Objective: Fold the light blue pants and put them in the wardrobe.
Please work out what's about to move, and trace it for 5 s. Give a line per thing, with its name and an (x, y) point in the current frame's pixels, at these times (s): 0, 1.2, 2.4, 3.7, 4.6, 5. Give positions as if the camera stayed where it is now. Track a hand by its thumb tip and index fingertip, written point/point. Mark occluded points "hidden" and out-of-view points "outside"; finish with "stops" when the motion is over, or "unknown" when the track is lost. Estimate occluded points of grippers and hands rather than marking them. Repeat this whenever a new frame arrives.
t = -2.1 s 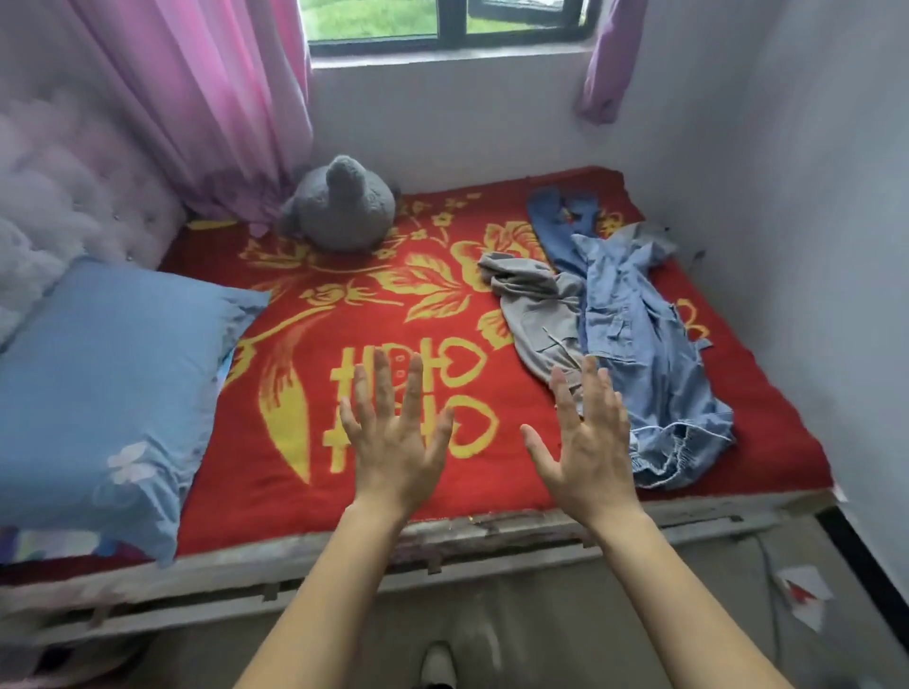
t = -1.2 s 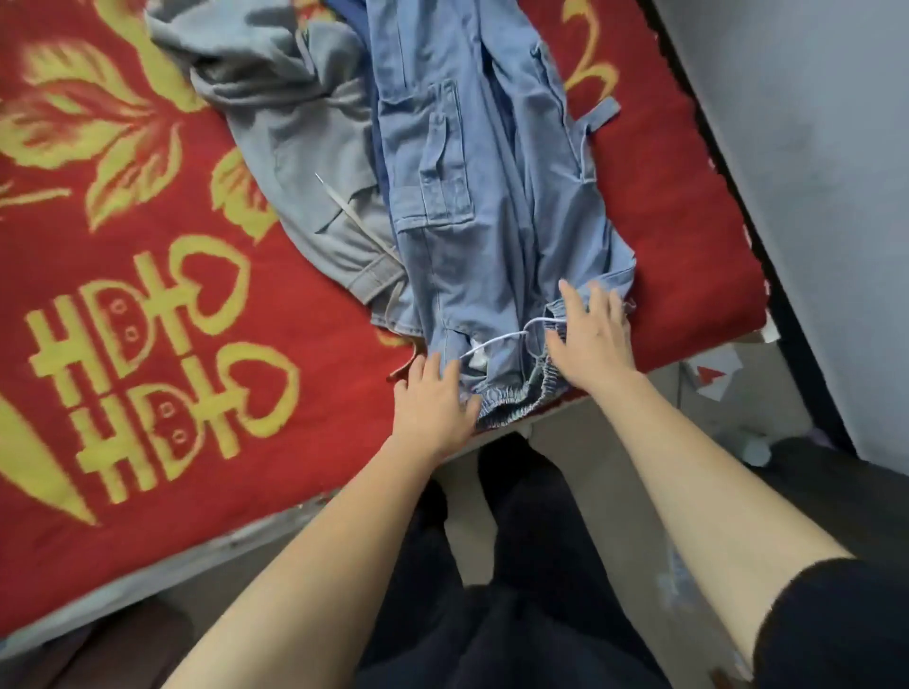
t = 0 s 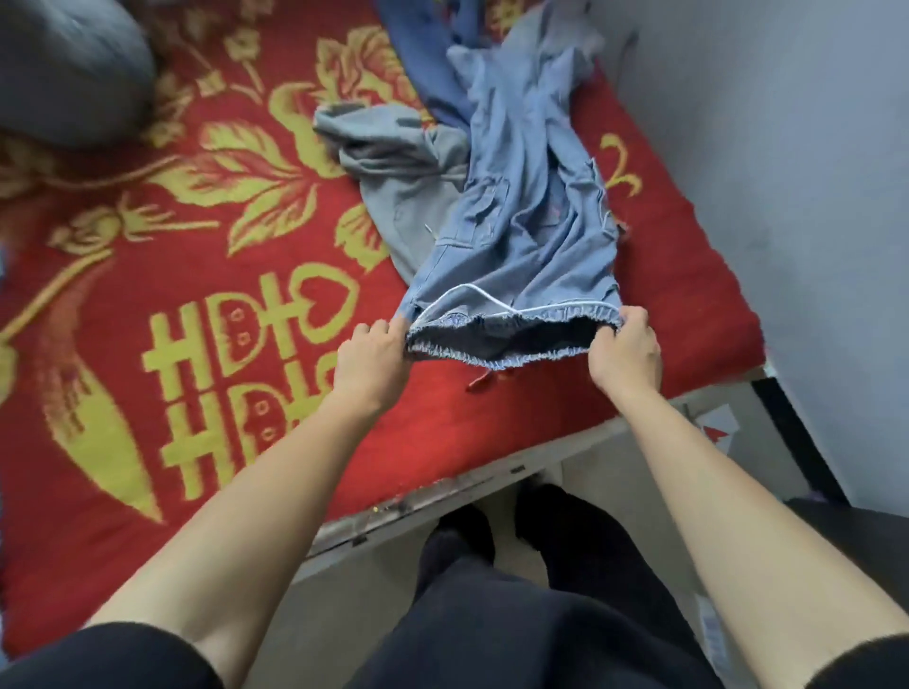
light blue cargo pants: (528, 213) (38, 375) (74, 174) (309, 406) (317, 403) (311, 412)

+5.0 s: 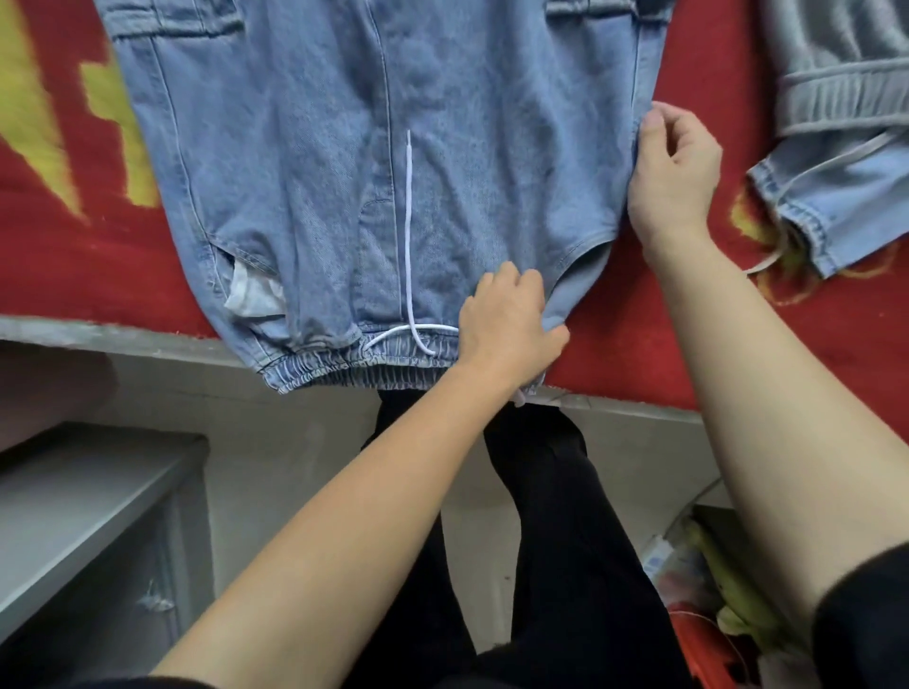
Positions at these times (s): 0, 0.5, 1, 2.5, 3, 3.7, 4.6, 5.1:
light blue cargo pants: (391, 156) (216, 118) (273, 130) outside outside outside outside outside
left hand: (565, 320)/(534, 303) (331, 275)/(331, 307) (220, 309)/(228, 322) outside outside outside outside outside
right hand: (654, 114)/(634, 118) outside (140, 117)/(145, 43) outside outside outside outside outside

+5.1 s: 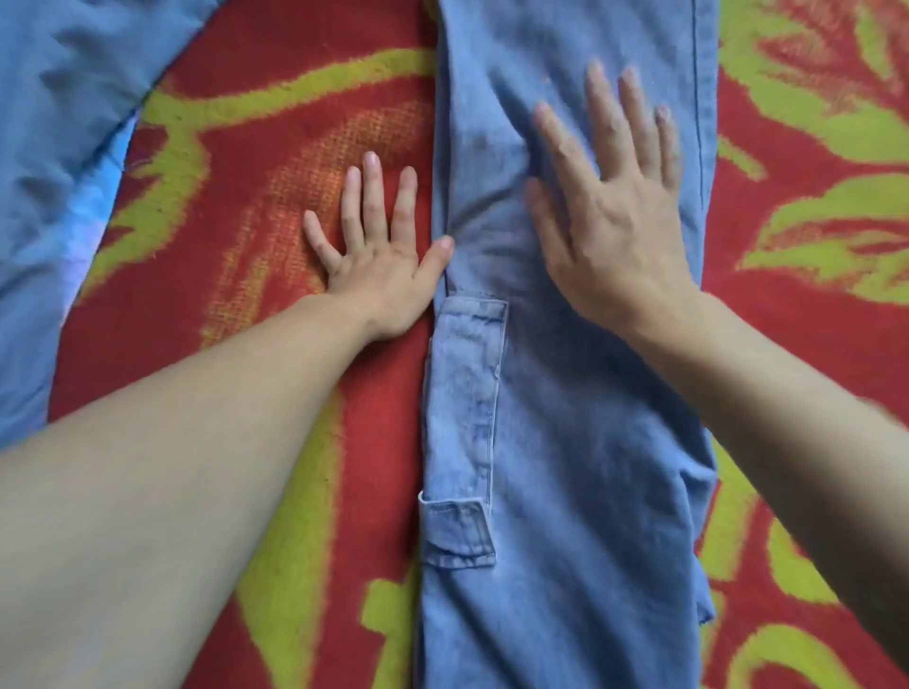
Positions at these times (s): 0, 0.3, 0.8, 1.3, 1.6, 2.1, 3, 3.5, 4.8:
light blue cargo pants: (568, 369) (564, 479) (554, 589) outside outside outside outside outside outside
left hand: (444, 235)/(401, 168) (440, 237)/(400, 172) (426, 525)/(412, 472) outside outside outside outside outside outside
right hand: (545, 174)/(551, 104) (520, 361)/(564, 285) (631, 636)/(701, 584) outside outside outside outside outside outside

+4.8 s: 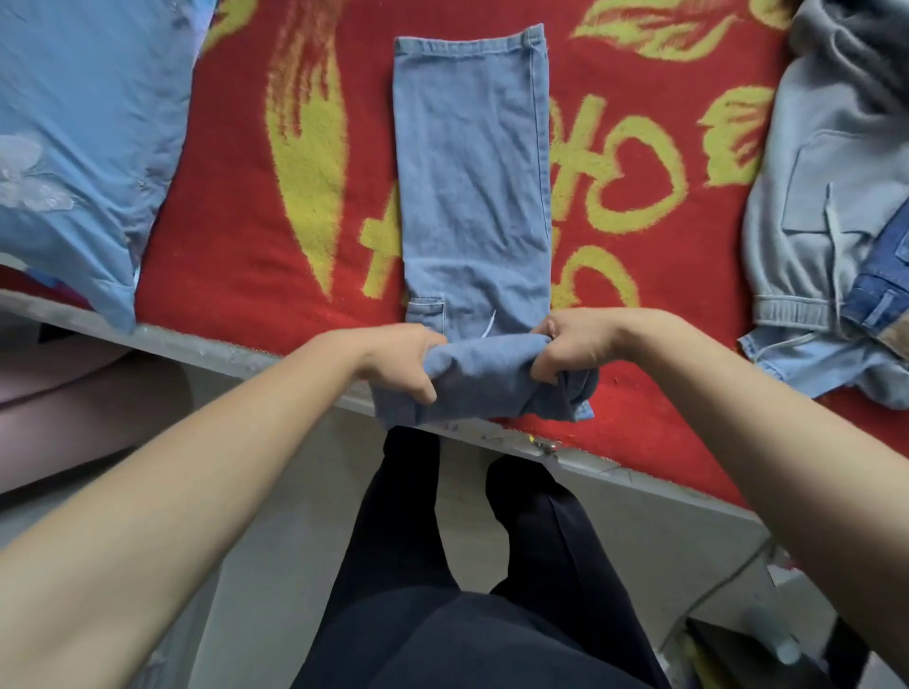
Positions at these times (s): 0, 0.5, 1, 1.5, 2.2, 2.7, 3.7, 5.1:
light blue cargo pants: (476, 270) (473, 241) (474, 238) (475, 248) (475, 252) (473, 320) (482, 330) hidden
left hand: (425, 400)/(429, 375) (429, 253)/(418, 218) (421, 248)/(419, 216) (421, 265)/(425, 239) (451, 360)/(469, 289) (441, 325)/(450, 304) (440, 309)/(421, 277) unknown
right hand: (551, 378)/(547, 380) (506, 229)/(517, 191) (496, 252)/(508, 229) (492, 312)/(504, 269) (513, 340)/(497, 302) (507, 310)/(501, 281) (494, 301)/(515, 261) unknown

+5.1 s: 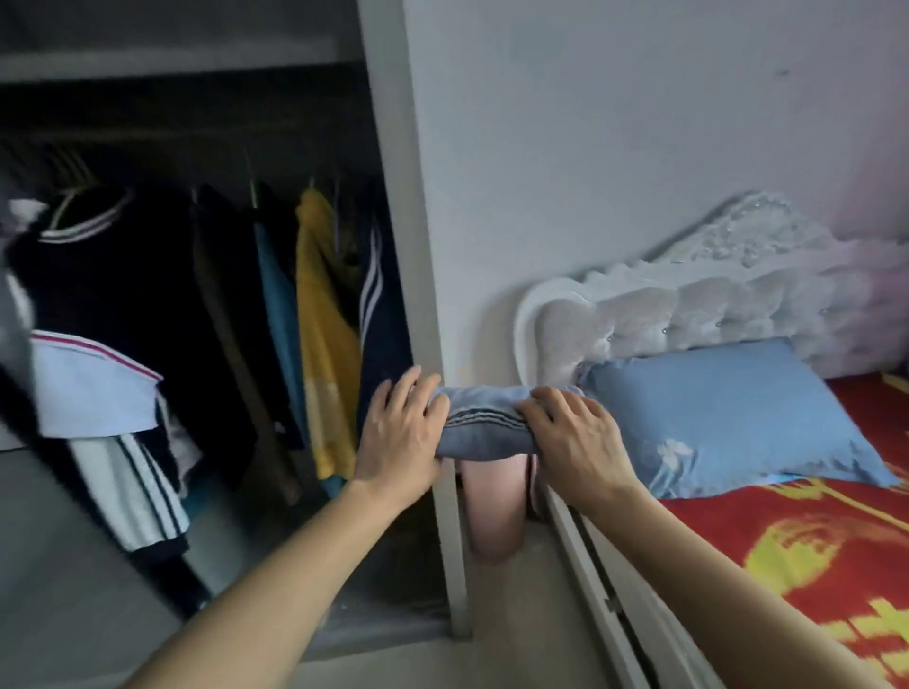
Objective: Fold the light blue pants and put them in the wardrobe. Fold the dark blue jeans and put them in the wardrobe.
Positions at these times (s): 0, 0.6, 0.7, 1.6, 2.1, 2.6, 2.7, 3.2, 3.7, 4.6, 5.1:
light blue cargo pants: (486, 422) outside outside outside (212, 15) (223, 12) (214, 16) (214, 16) (214, 16) hidden hidden
left hand: (421, 464)/(431, 413) outside outside (225, 42)/(219, 13) (258, 50)/(254, 26) (255, 34)/(261, 43) outside outside (330, 201)/(336, 141) outside unknown
right hand: (547, 461)/(528, 420) (188, 113)/(146, 60) (189, 38)/outside (299, 26)/outside (326, 50)/(319, 25) (326, 30)/(326, 28) outside outside (419, 249)/(450, 174) unknown

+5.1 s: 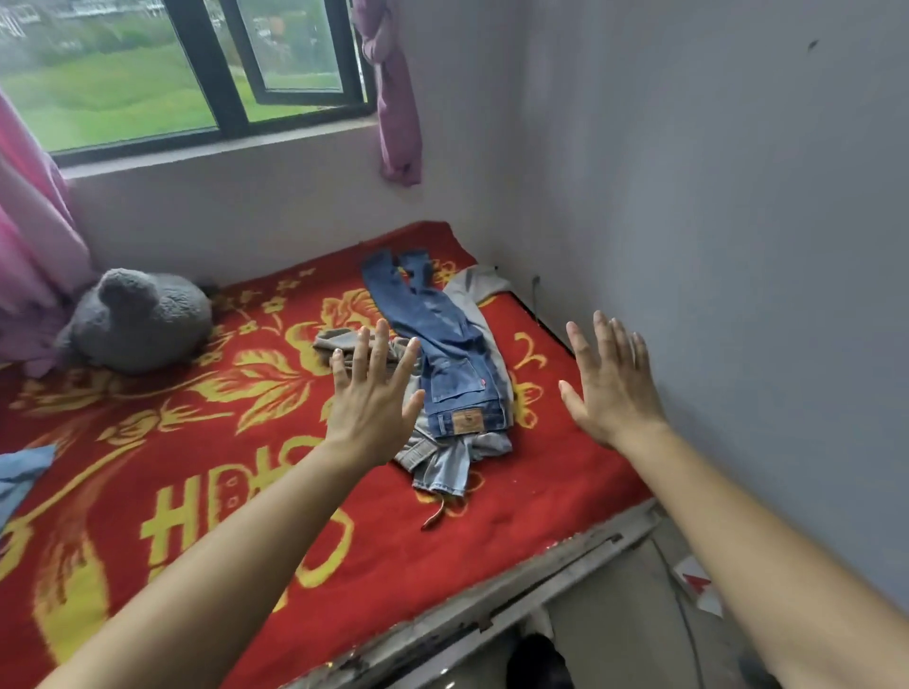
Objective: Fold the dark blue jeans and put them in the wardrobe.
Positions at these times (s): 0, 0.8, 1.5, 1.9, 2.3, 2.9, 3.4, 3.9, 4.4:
dark blue jeans: (443, 341) (443, 341) (458, 369) (449, 341) (442, 347) (476, 371) (422, 368) (357, 388) (191, 267)
left hand: (420, 391)/(411, 340) (456, 429)/(451, 407) (450, 422)/(449, 417) (439, 420)/(445, 412) (425, 390)/(424, 370) (457, 438)/(445, 435) (399, 365)/(392, 356) (249, 355)/(234, 343) outside
right hand: (562, 382)/(576, 323) (513, 413)/(510, 393) (495, 414)/(505, 408) (492, 429)/(507, 405) (493, 378)/(490, 391) (538, 444)/(550, 436) (504, 429)/(498, 408) (467, 368)/(463, 358) (287, 52)/outside

